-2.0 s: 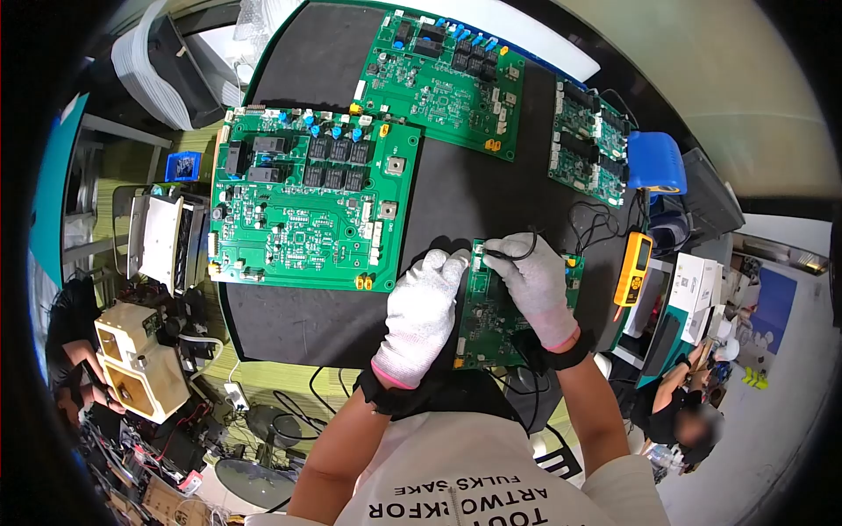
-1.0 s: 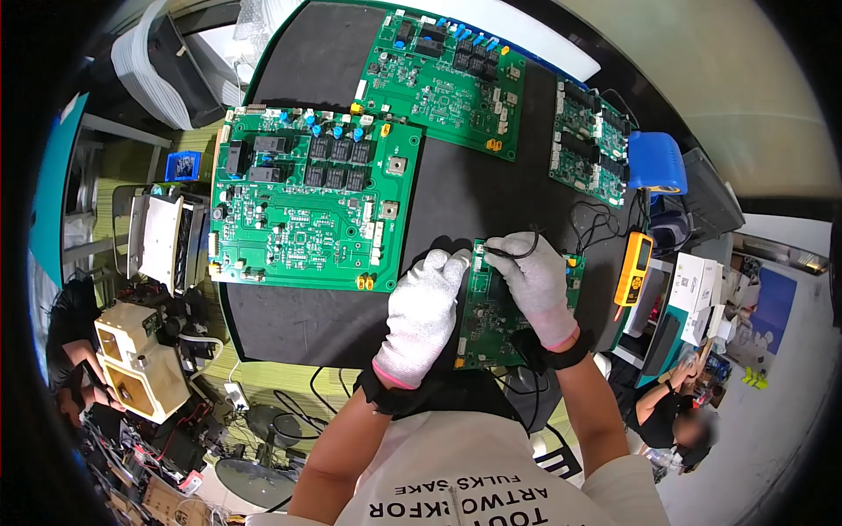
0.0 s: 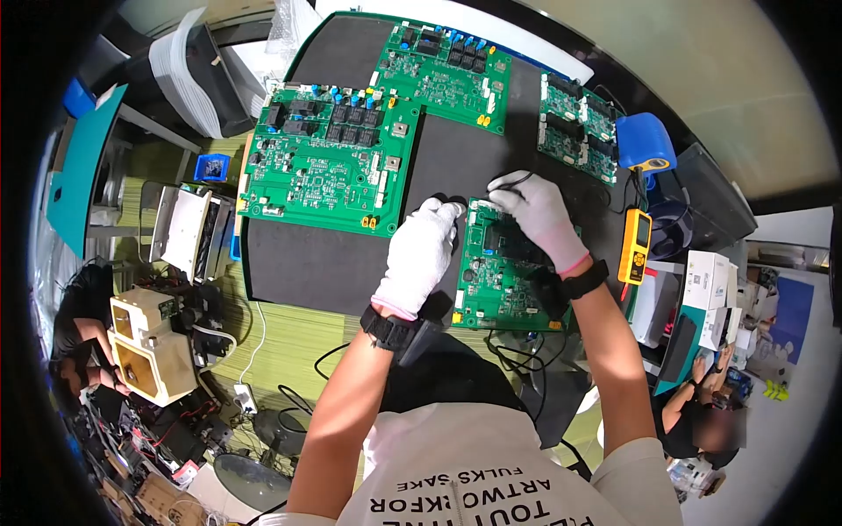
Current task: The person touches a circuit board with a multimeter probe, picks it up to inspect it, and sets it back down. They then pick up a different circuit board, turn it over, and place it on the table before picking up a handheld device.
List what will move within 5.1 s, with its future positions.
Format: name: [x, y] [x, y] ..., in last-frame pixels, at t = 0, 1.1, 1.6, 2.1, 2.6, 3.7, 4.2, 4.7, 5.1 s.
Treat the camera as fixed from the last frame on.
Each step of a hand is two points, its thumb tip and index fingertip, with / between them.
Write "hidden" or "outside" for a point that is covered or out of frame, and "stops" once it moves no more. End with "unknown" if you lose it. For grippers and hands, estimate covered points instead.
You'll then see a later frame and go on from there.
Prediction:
black multimeter probe: [504, 188] [501, 182] [508, 184] [510, 184] [505, 185] [497, 181] [508, 173] [501, 163] [499, 164]
left hand: [445, 228]/[458, 210] [448, 227]/[457, 209] [448, 227]/[457, 211] [446, 225]/[458, 210] [446, 227]/[456, 209] [443, 225]/[456, 211] [453, 226]/[458, 209] [480, 238]/[467, 205] [482, 238]/[467, 205]

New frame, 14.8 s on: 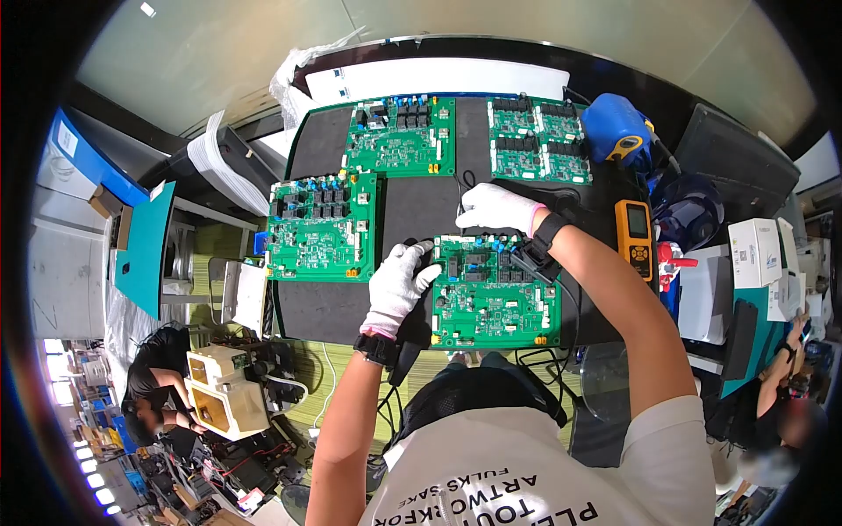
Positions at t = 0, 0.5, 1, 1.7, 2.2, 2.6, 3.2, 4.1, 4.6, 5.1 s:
black multimeter probe: [462, 201] [461, 204] [471, 205] [477, 215] [473, 218] [478, 215] [477, 218] [480, 215] stops
right hand: [457, 224]/[473, 221] [458, 225]/[472, 221] [465, 224]/[475, 228] [468, 233]/[477, 231] [465, 236]/[476, 232] [470, 232]/[477, 230] stops

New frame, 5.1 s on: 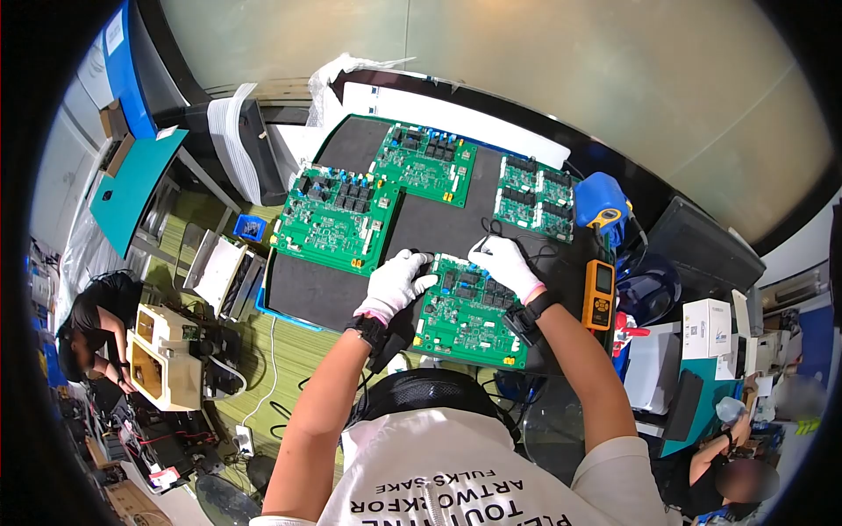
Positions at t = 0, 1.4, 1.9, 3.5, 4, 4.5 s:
black multimeter probe: [483, 243] [505, 243] [567, 252] [552, 260] hidden hidden
right hand: [471, 257]/[473, 257] [493, 254]/[492, 255] [565, 261]/[564, 248] [546, 285]/[559, 259] unknown

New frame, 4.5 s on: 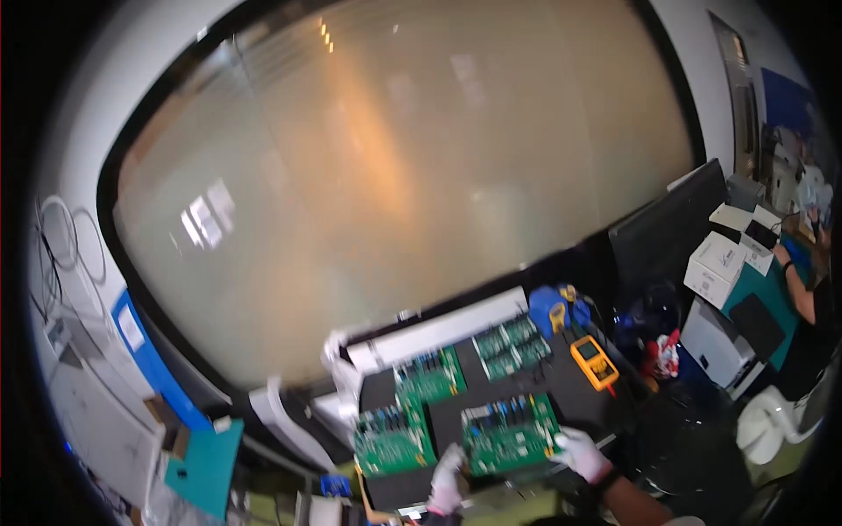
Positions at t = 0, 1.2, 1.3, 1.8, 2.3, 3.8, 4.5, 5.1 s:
large green circuit board: [510, 434] [508, 434] [510, 438] [522, 419] [522, 412] [509, 404] [511, 405] [517, 404]
left hand: [456, 453]/[460, 444] [453, 411]/[453, 386] [455, 416]/[456, 390] [446, 420]/[448, 397] [446, 414]/[450, 394] [451, 466]/[459, 449] [461, 461]/[461, 441] [489, 466]/[486, 450]
right hand: [558, 437]/[547, 428] [528, 423]/[514, 427] [537, 420]/[525, 424] [582, 395]/[575, 388] [588, 391]/[579, 392] [590, 408]/[570, 411] [582, 412]/[565, 415] [580, 411]/[563, 408]

